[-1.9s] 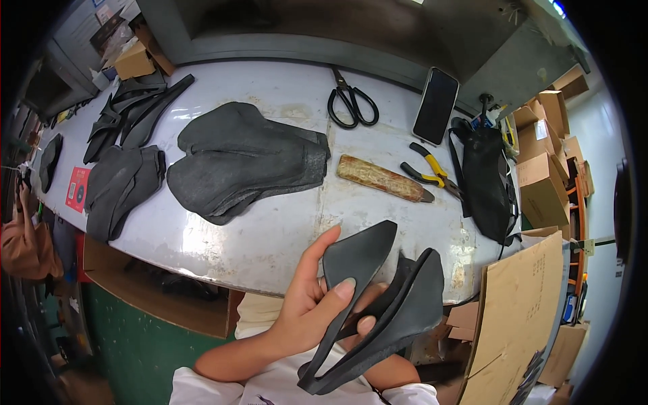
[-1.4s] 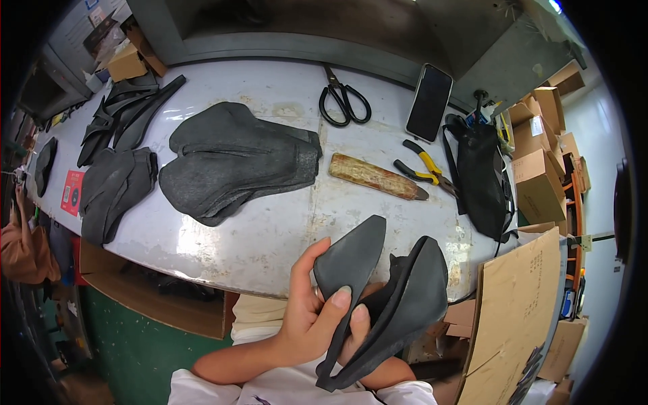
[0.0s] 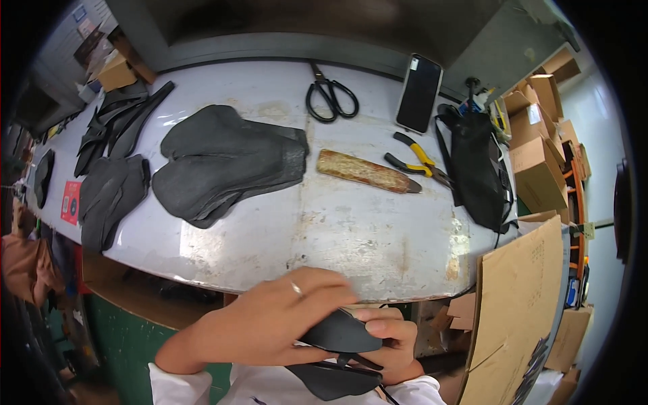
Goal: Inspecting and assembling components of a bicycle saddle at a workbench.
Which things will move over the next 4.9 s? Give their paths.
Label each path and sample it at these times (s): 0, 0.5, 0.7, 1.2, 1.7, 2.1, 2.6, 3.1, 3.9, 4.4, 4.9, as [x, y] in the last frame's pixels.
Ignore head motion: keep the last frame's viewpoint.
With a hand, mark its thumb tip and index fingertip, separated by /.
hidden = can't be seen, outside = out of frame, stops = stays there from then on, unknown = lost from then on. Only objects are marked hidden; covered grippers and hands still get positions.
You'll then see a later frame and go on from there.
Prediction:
black split bicycle saddle: [339, 354] [337, 366] [335, 371] [370, 332] [331, 289] [357, 299] [340, 317] [351, 329] [341, 360] [354, 347] [348, 345]
left hand: [328, 345]/[355, 284] [335, 355]/[353, 327] [335, 365]/[351, 334] [341, 349]/[366, 318] [316, 305]/[271, 220] [314, 323]/[289, 280] [282, 318]/[278, 281] [324, 351]/[346, 288] [334, 360]/[363, 332] [324, 352]/[349, 313] [326, 354]/[352, 320]
right hand: [347, 350]/[356, 340] [344, 369]/[362, 356] [343, 366]/[363, 362] [351, 367]/[391, 290] [398, 319]/[373, 308] [346, 331]/[347, 323] [373, 277]/[351, 274] [390, 314]/[362, 319] [363, 328]/[360, 322] [359, 336]/[366, 320] [349, 333]/[344, 324]

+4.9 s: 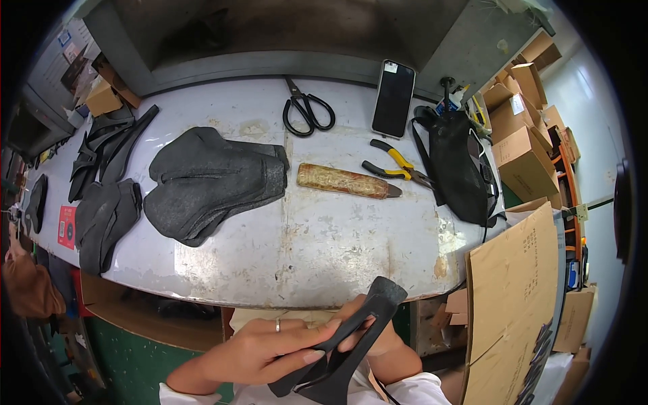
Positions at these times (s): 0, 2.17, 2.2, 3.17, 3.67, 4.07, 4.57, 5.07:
black split bicycle saddle: [339, 349] [339, 313] [344, 314] [322, 271] [294, 256] [277, 246] [271, 244] [319, 296]
left hand: [318, 359]/[339, 324] [305, 339]/[302, 290] [306, 340]/[304, 291] [301, 322]/[281, 269] [276, 296]/[240, 250] [269, 296]/[226, 248] [269, 289]/[235, 245] [296, 340]/[279, 277]
right hand: [340, 338]/[335, 329] [317, 357]/[295, 313] [324, 360]/[295, 320] [325, 328]/[315, 341] [321, 325]/[325, 358] [323, 350]/[315, 351] [304, 385]/[299, 317] [383, 354]/[375, 339]

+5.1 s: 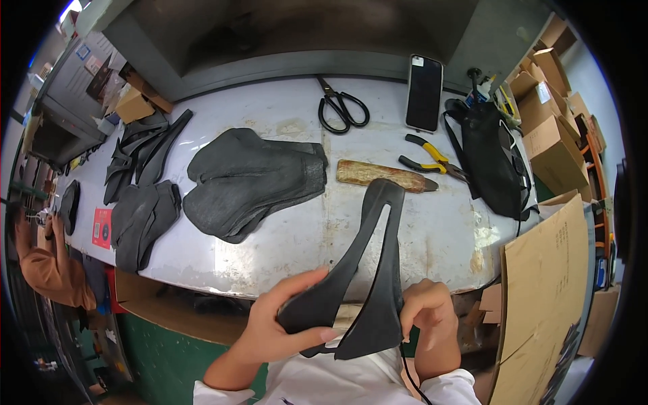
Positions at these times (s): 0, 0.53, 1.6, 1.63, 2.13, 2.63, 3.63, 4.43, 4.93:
black split bicycle saddle: [359, 289] [284, 289] [285, 314] [288, 312] [325, 309] [336, 323] [279, 326] [312, 341] [328, 344]
left hand: [335, 332]/[320, 270] [308, 309]/[309, 274] [336, 340]/[337, 312] [337, 340]/[338, 312] [340, 347]/[327, 307] [339, 392]/[353, 378] [247, 272]/[315, 296] [333, 308]/[346, 269] [327, 318]/[335, 295]
right hand: [419, 347]/[411, 332] [348, 356]/[357, 342] [349, 298]/[353, 309] [347, 297]/[352, 308] [352, 290]/[356, 296] [363, 334]/[352, 339] [335, 311]/[355, 318] [350, 285]/[355, 293] [355, 283]/[364, 287]

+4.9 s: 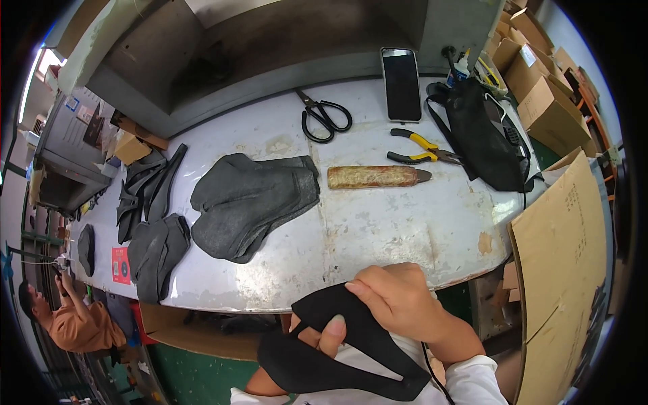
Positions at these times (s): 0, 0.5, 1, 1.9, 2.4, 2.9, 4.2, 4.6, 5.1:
black split bicycle saddle: [339, 346] [322, 332] [335, 326] [265, 317] [299, 344] [358, 335] [365, 326] [278, 33] [278, 27]
left hand: [336, 322]/[343, 299] [329, 305]/[348, 299] [308, 304]/[352, 297] [336, 323]/[338, 302] [338, 317]/[336, 286] [344, 293]/[345, 310] [345, 269]/[351, 263] [269, 57]/[261, 43] [201, 93]/[194, 89]
right hand: [354, 285]/[365, 288] [363, 307]/[358, 319] [370, 333]/[359, 341] [362, 317]/[375, 305] [402, 290]/[414, 254] [371, 294]/[387, 264] [418, 254]/[398, 265] [455, 246]/[437, 254] [448, 243]/[431, 251]

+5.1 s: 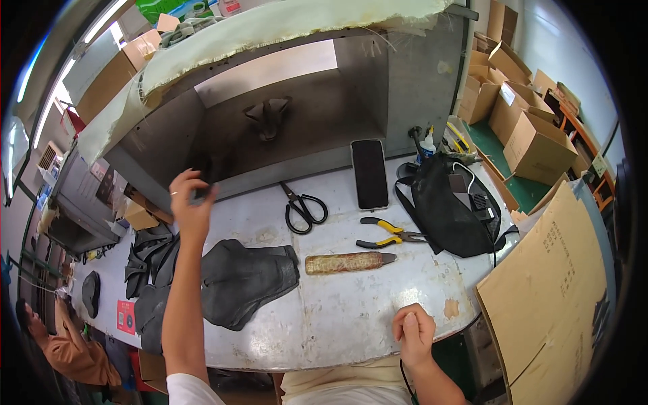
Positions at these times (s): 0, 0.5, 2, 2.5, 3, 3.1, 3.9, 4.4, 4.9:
black split bicycle saddle: [202, 178] [296, 373] [315, 397] [314, 394] [308, 387] [303, 383] [316, 385] [294, 403] [300, 400]
left hand: [201, 189]/[196, 185] [313, 353]/[311, 338] [304, 365]/[309, 355] [305, 361]/[305, 351] [291, 354]/[293, 345] [287, 353]/[289, 344] [300, 360]/[305, 360] [309, 362]/[308, 368] [315, 360]/[319, 378]
right hand: [409, 314]/[396, 321] [344, 333]/[351, 328] [319, 364]/[328, 370] [317, 384]/[318, 388] [327, 404]/outside outside [310, 376]/[314, 365] [328, 374]/[317, 366] [335, 355]/[327, 352]

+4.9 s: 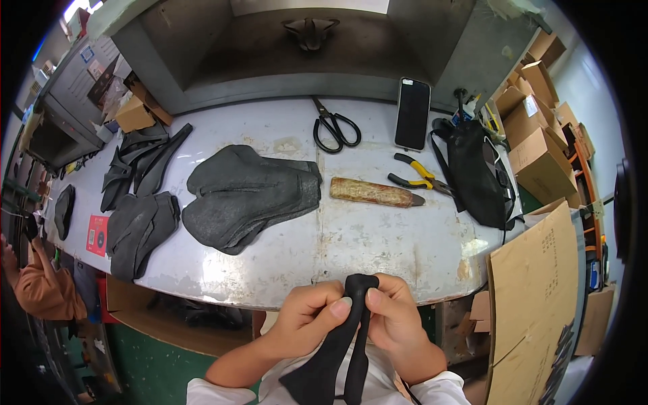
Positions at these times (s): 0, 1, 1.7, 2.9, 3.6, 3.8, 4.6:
black split bicycle saddle: [336, 349] [321, 306] [319, 280] [289, 328] [302, 341] [306, 329] [304, 318]
left hand: [345, 298]/[341, 321] [317, 285]/[319, 288] [326, 316]/[344, 328] [313, 342]/[316, 328] [330, 331]/[336, 322] [323, 316]/[337, 316] [318, 294]/[327, 289]
right hand: [370, 294]/[359, 290] [348, 316]/[332, 287] [347, 301]/[337, 270] [348, 315]/[356, 330] [354, 306]/[356, 323] [359, 300]/[356, 318] [363, 308]/[359, 325]

